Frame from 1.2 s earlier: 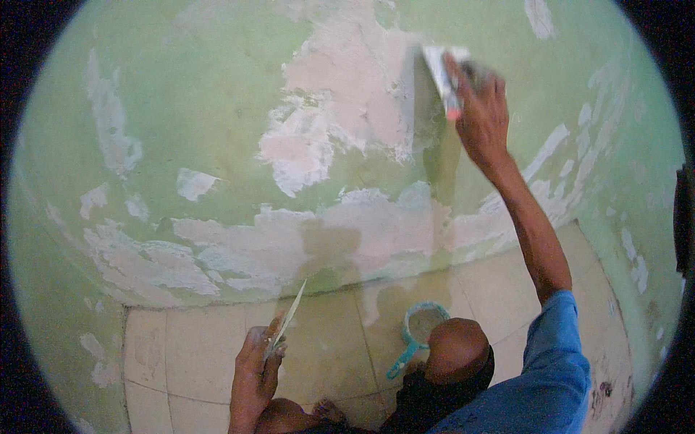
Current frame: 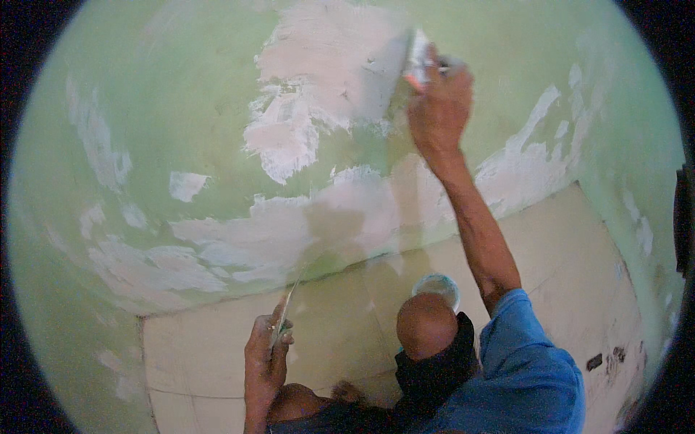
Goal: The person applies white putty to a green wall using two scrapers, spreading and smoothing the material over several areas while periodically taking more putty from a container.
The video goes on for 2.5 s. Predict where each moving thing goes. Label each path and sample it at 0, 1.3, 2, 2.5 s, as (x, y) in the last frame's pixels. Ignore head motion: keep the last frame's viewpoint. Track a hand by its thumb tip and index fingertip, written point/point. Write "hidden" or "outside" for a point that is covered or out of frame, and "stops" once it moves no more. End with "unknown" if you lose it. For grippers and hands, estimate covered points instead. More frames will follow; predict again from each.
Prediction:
wide putty scraper with orange trim: (421, 61) (373, 154) (403, 157) outside
metal putty scraper: (282, 319) (273, 315) (276, 317) (286, 293)
left hand: (287, 339)/(284, 317) (276, 339)/(277, 338) (280, 342)/(279, 331) (288, 321)/(289, 319)
right hand: (410, 84)/(428, 45) (393, 163)/(383, 127) (414, 175)/(408, 140) (497, 8)/outside

